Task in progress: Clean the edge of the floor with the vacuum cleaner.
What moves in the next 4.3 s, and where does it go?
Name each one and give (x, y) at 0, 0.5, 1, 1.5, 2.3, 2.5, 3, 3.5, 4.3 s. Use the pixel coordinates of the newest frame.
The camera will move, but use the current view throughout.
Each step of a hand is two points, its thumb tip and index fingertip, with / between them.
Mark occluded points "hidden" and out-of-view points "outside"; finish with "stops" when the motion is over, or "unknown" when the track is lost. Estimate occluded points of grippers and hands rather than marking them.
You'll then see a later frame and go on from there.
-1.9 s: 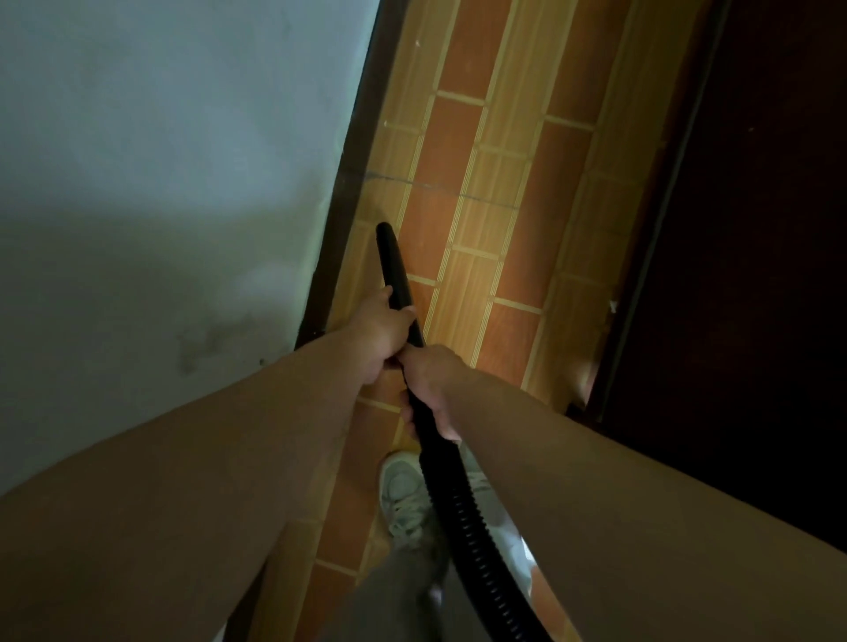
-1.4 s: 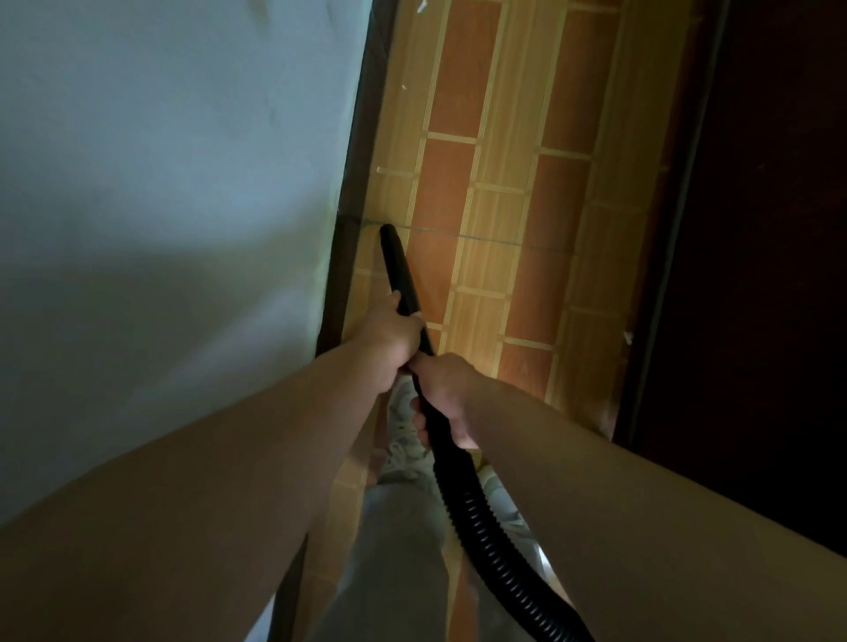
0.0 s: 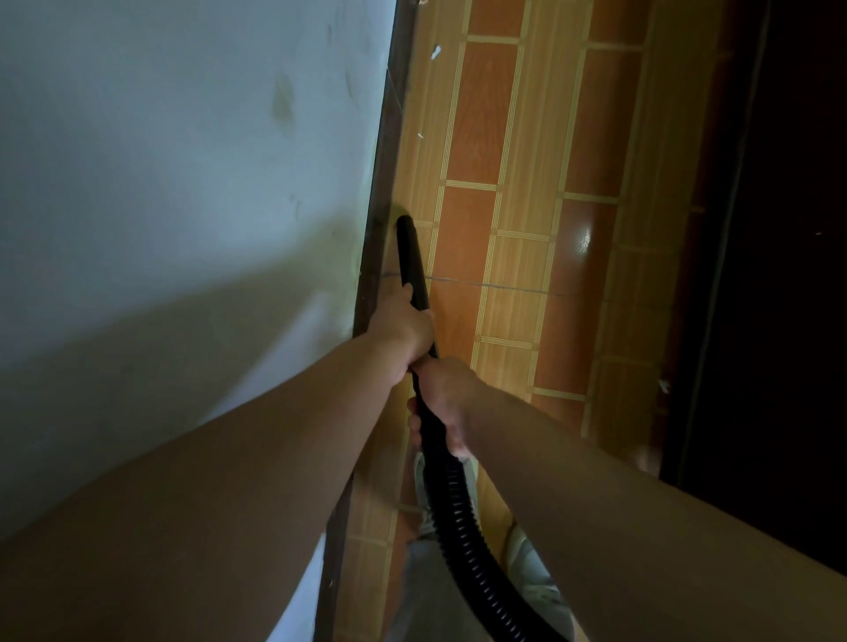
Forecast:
black vacuum nozzle with hose: (423, 324) (449, 285) (476, 305) (461, 313) (437, 243) (431, 224) (442, 174) (458, 151) (503, 173)
left hand: (426, 309)/(406, 278) (451, 268)/(431, 248) (474, 278)/(458, 259) (453, 284)/(449, 273) (432, 232)/(425, 213) (429, 208)/(414, 189) (443, 160)/(424, 146) (460, 142)/(437, 128) (517, 172)/(520, 202)
right hand: (407, 369)/(400, 391) (430, 322)/(426, 351) (454, 336)/(451, 359) (452, 336)/(443, 358) (423, 281)/(411, 305) (415, 258)/(403, 281) (431, 206)/(417, 231) (451, 176)/(435, 201) (466, 237)/(463, 248)

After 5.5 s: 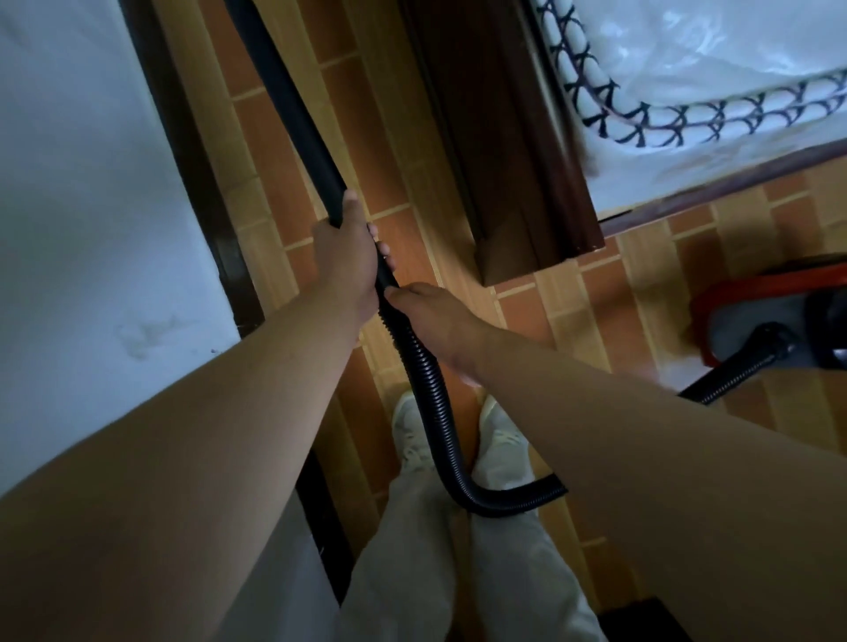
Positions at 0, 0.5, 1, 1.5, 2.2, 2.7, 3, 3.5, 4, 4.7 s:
black vacuum nozzle with hose: (324, 179) (391, 245) (490, 331) (551, 358) (552, 354) (544, 354) (511, 355) (428, 352) (358, 310) (316, 253)
red and grey vacuum cleaner body: (791, 318) (791, 318) (791, 318) (791, 318) (808, 317) (784, 328) (741, 350) (641, 369) (562, 353) (503, 356)
left hand: (351, 196)/(362, 219) (416, 270)/(418, 285) (507, 356)/(508, 362) (580, 387)/(580, 402) (584, 370)/(577, 381) (573, 374)/(567, 385) (538, 383)/(534, 387) (458, 381)/(450, 389) (391, 332)/(388, 343) (349, 277)/(351, 295)
right hand: (384, 293)/(386, 313) (528, 336)/(526, 351) (653, 360)/(654, 371) (757, 385)/(759, 365) outside outside (789, 391)/(799, 371) (670, 409)/(662, 377) (559, 375)/(555, 354) (483, 338)/(493, 331)

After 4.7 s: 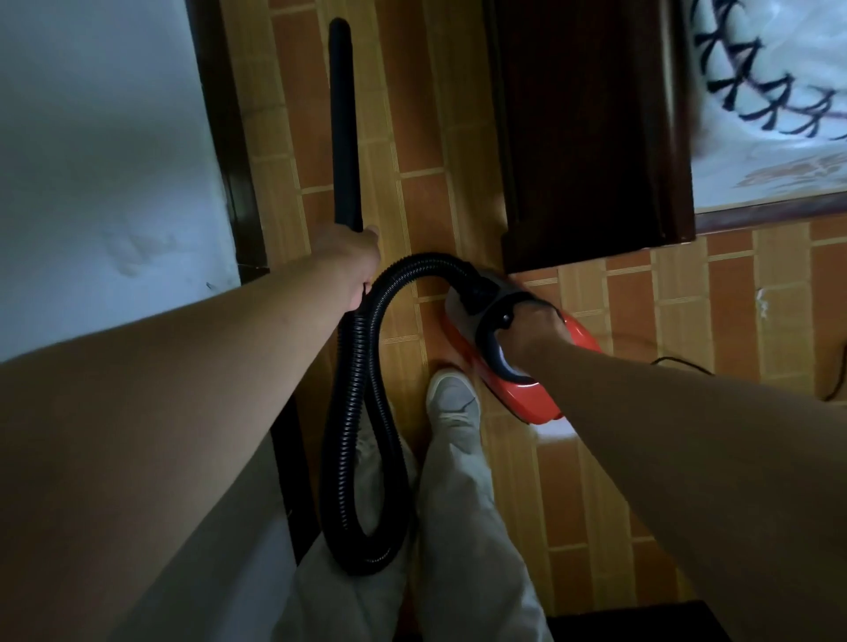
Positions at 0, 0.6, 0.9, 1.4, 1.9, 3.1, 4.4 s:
black vacuum nozzle with hose: (347, 192) (327, 129) outside outside outside outside outside
left hand: (378, 227)/(377, 248) (357, 166)/(346, 190) (326, 23)/(309, 65) outside outside outside outside
right hand: (505, 323)/(515, 318) (429, 256)/(448, 262) (296, 75)/(275, 102) outside outside outside outside

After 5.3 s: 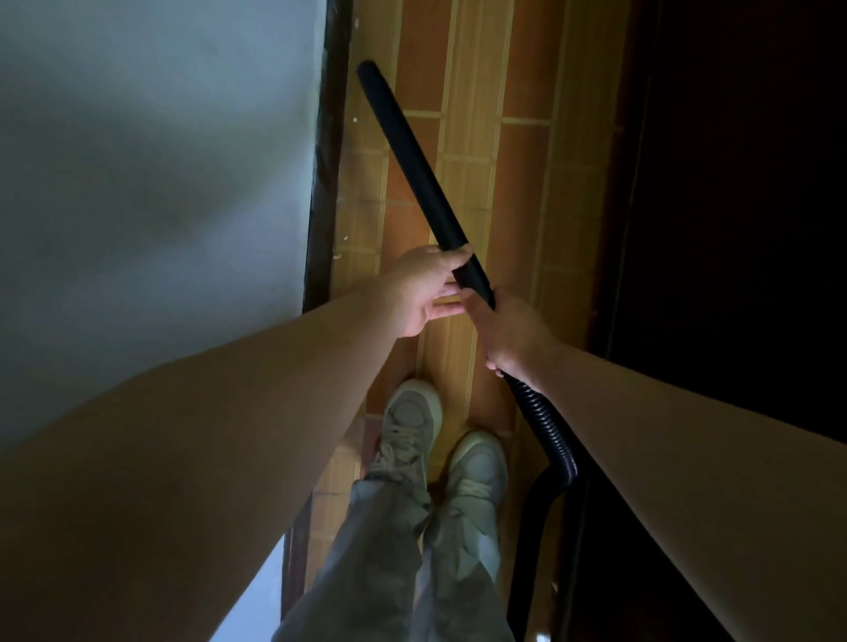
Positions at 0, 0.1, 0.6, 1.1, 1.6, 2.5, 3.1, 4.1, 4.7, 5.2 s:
black vacuum nozzle with hose: (445, 228) (437, 244) (419, 320) (413, 329) (408, 315) (399, 274) (416, 237) (416, 172) (412, 157) (413, 120)
left hand: (471, 249)/(466, 261) (453, 257)/(449, 268) (436, 327)/(434, 335) (435, 342)/(441, 351) (428, 328)/(435, 338) (430, 292)/(435, 299) (441, 249)/(446, 259) (431, 182)/(431, 198) (424, 168)/(420, 178) (427, 134)/(421, 143)
right hand: (466, 286)/(471, 310) (462, 308)/(471, 331) (453, 372)/(467, 395) (452, 374)/(474, 406) (442, 358)/(456, 364) (448, 308)/(464, 320) (458, 268)/(475, 286) (448, 200)/(462, 227) (438, 182)/(450, 211) (435, 153)/(445, 186)

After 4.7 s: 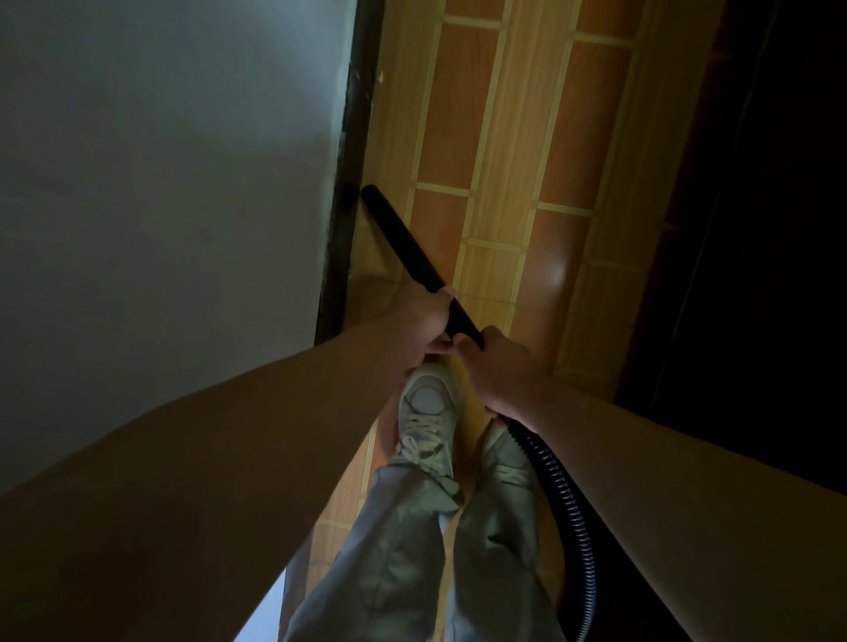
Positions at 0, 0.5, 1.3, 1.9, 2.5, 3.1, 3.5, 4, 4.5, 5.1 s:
black vacuum nozzle with hose: (434, 282) (438, 241) (446, 153) (456, 141) (462, 60) outside outside outside outside outside
left hand: (447, 292)/(441, 293) (452, 257)/(445, 259) (457, 166)/(454, 182) (473, 158)/(471, 175) (475, 75)/(473, 88) (491, 19)/(492, 36) outside outside outside outside
right hand: (461, 329)/(471, 351) (461, 294)/(468, 320) (467, 193)/(467, 232) (479, 183)/(482, 224) (481, 103)/(483, 149) (500, 40)/(500, 82) outside/(512, 19) outside outside outside

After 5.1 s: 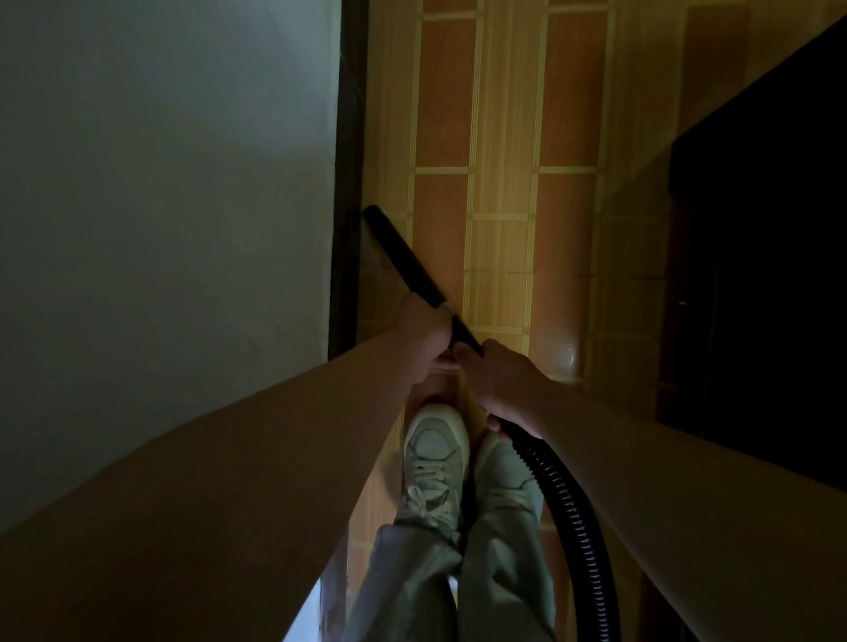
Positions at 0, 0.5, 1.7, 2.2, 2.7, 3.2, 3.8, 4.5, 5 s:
black vacuum nozzle with hose: (435, 300) (438, 266) (438, 329) (439, 379) (438, 392) (447, 418) (450, 464) (446, 494) (441, 523)
left hand: (450, 305)/(444, 303) (452, 274)/(444, 265) (463, 339)/(461, 343) (463, 386)/(465, 392) (470, 404)/(408, 373) (479, 433)/(418, 403) (476, 487)/(435, 446) (463, 521)/(433, 476) (456, 545)/(433, 499)
right hand: (459, 339)/(466, 365) (460, 308)/(467, 331) (477, 369)/(487, 395) (467, 428)/(487, 450) (478, 431)/(480, 416) (491, 448)/(499, 443) (494, 486)/(498, 469) (490, 527)/(494, 500) (479, 554)/(497, 519)

